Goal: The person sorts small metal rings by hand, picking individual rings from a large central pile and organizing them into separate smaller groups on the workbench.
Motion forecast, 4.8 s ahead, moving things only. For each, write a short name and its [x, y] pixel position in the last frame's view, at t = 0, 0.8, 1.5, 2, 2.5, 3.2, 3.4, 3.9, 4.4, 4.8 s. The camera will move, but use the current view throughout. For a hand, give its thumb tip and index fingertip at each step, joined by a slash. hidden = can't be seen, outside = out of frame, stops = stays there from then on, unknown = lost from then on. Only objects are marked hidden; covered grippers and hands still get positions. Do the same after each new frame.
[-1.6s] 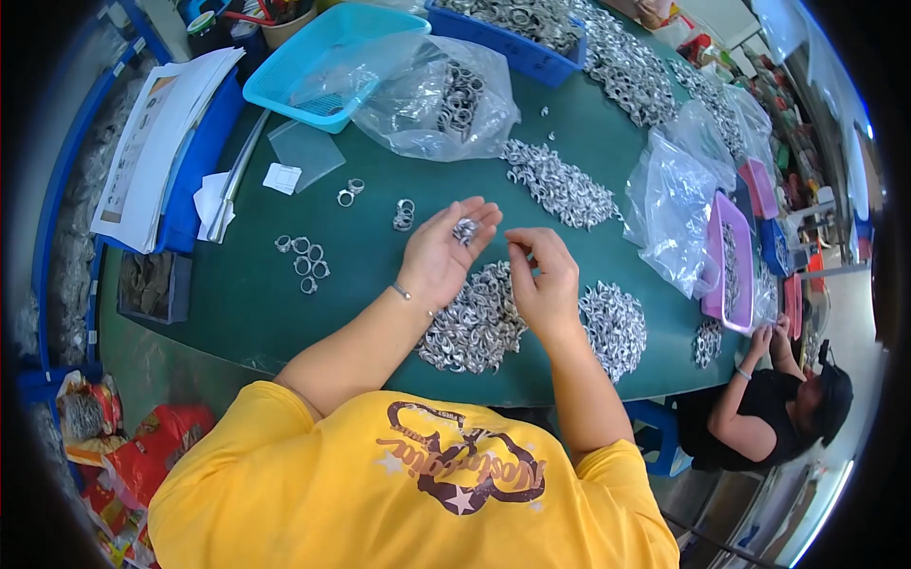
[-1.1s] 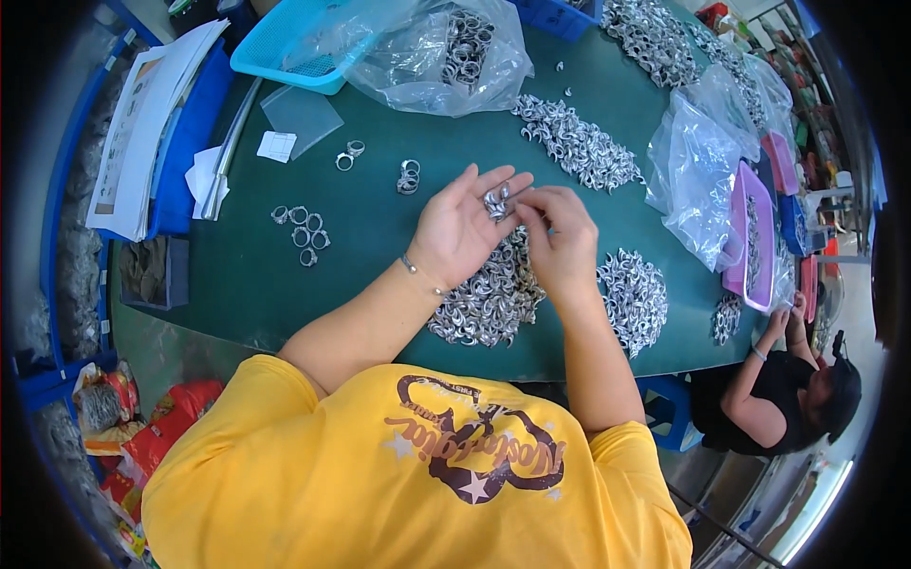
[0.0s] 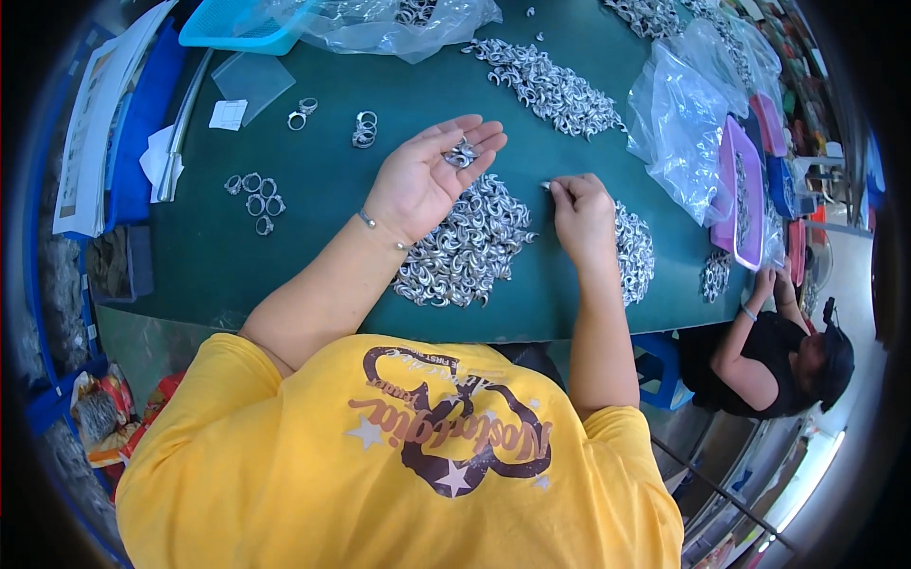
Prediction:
handful of small silver metal pieces: [460, 154] [492, 177] [512, 197] [503, 196] [501, 195] [501, 197] [498, 191] [499, 194] [493, 184] [495, 188]
left hand: [457, 132]/[477, 122] [469, 142]/[514, 148] [473, 141]/[537, 172] [473, 139]/[537, 170] [471, 137]/[532, 171] [469, 140]/[534, 173] [467, 135]/[533, 166] [470, 137]/[530, 166] [455, 128]/[525, 154] [460, 128]/[528, 156]
right hand: [556, 187]/[556, 184] [646, 245]/[645, 239] [551, 204]/[546, 195] [541, 198]/[541, 189] [547, 215]/[546, 200] [537, 206]/[537, 192] [555, 198]/[558, 186] [531, 205]/[537, 199] [521, 182]/[520, 173] [538, 185]/[538, 175]

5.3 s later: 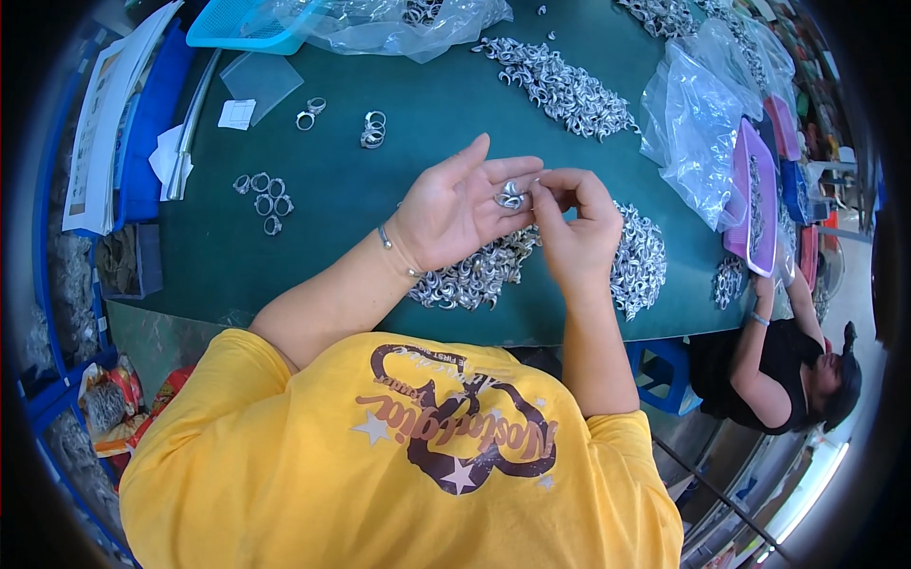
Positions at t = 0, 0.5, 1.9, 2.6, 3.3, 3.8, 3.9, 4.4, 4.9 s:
left hand: [475, 131]/[542, 162] [473, 128]/[536, 155] [472, 130]/[540, 160] [466, 131]/[547, 162] [479, 137]/[544, 176] [473, 131]/[544, 167] [467, 134]/[538, 164] [473, 130]/[544, 167] [450, 131]/[491, 127]
right hand: [540, 190]/[543, 182] [537, 188]/[546, 179] [539, 186]/[541, 180] [530, 211]/[527, 193] [541, 206]/[542, 198] [619, 217]/[621, 212] [553, 213]/[552, 197] [547, 210]/[546, 202] [506, 237]/[507, 229]

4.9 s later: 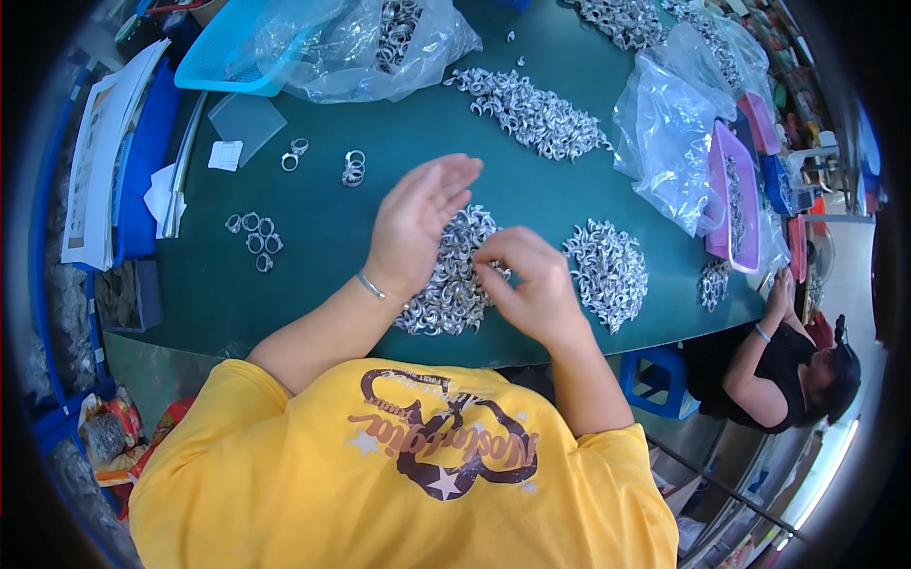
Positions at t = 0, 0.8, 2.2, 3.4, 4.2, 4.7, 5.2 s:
elongated pile of silver metal pieces: [532, 114] [501, 99] [505, 101] [517, 111] stops
large round pile of silver metal pieces: [451, 275] [451, 275] [451, 275] [426, 287] stops
small stack of silver rings: [353, 168] [353, 168] [353, 168] [353, 168] [333, 124] [329, 131] [329, 131]
left hand: [427, 166]/[467, 159] [469, 196]/[481, 191] [408, 152]/[445, 146] [449, 202]/[452, 189] [343, 126]/[333, 109] [466, 236]/[473, 228] [445, 194]/[445, 197]
right hand: [485, 264]/[486, 257] [498, 132]/[525, 96] [540, 93]/[551, 89] [458, 281]/[485, 223] [513, 242]/[516, 225] [524, 174]/[531, 143] [572, 191]/[569, 175]

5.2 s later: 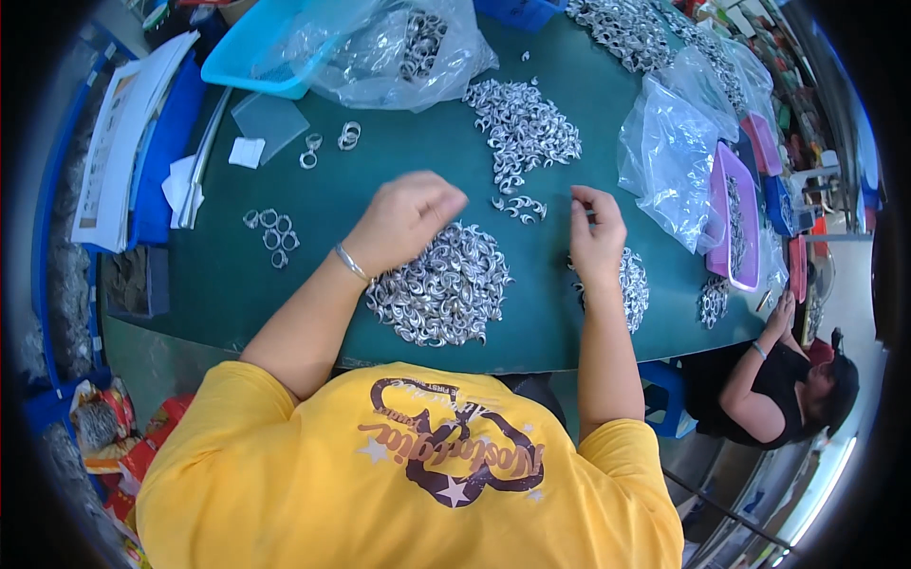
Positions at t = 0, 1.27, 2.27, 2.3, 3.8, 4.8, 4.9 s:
small curved silver piece: hidden hidden hidden hidden [532, 228] [519, 244] [521, 255]
left hand: [457, 201]/[456, 204] [428, 174]/[417, 179] stops
right hand: [577, 203]/[574, 188] [574, 224]/[573, 218] [535, 227]/[541, 224] [531, 229]/[538, 227] [556, 217]/[557, 211] [522, 244]/[526, 242] [543, 233]/[546, 228]

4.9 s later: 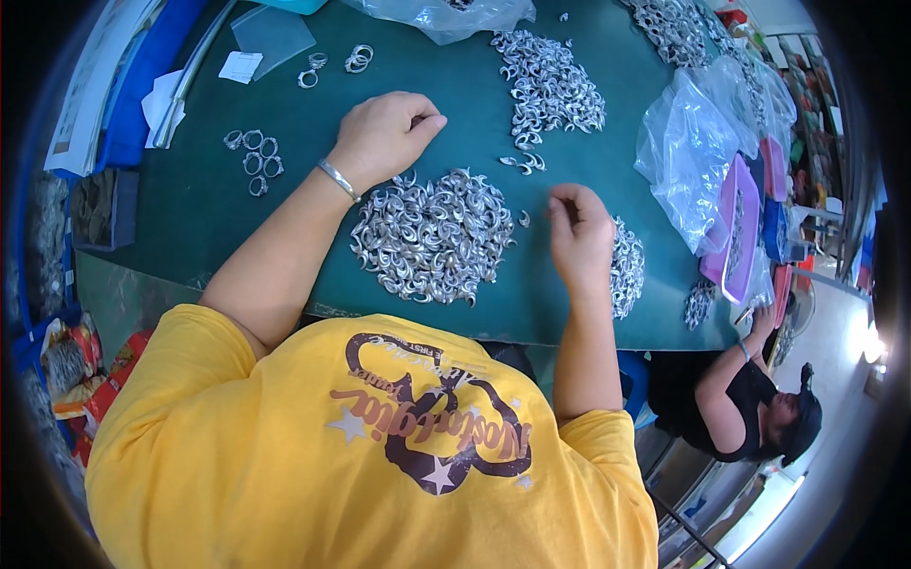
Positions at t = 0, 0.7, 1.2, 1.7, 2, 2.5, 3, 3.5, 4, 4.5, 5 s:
small curved silver piece: hidden hidden [532, 180] [532, 180] [530, 195] [515, 211] hidden hidden hidden hidden hidden
small curved silver piece: [507, 161] [507, 161] [507, 161] [507, 161] [507, 161] [507, 161] [507, 161] [519, 181] hidden hidden hidden
right hand: [552, 201]/[556, 196] [534, 175]/[533, 165] [530, 207]/[532, 202] [552, 189]/[552, 181] [542, 206]/[542, 201] [522, 218]/[524, 211] [529, 213]/[534, 201] [531, 189]/[529, 182] [551, 212]/[552, 209] [544, 162]/[548, 154] [536, 176]/[539, 165]

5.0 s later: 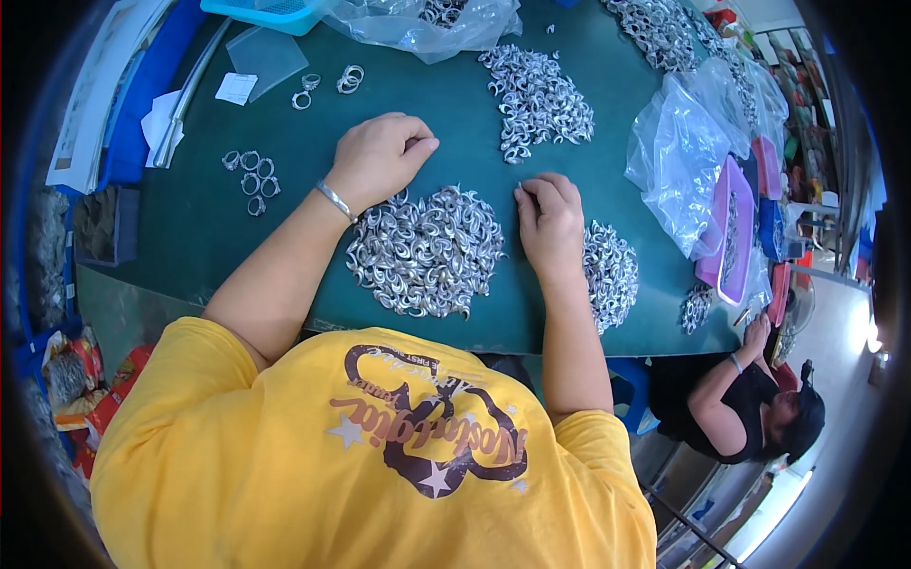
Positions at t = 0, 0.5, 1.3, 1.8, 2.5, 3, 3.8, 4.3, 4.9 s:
small curved silver piece: hidden hidden [528, 223] [528, 223] [530, 230] [540, 239] hidden hidden hidden
right hand: [526, 190]/[528, 179] [509, 167]/[501, 153] [550, 219]/[551, 211] [547, 232]/[548, 226] [536, 235]/[537, 228] [564, 237]/[562, 229] [585, 255]/[586, 251] [551, 226]/[551, 221] [539, 239]/[545, 236]

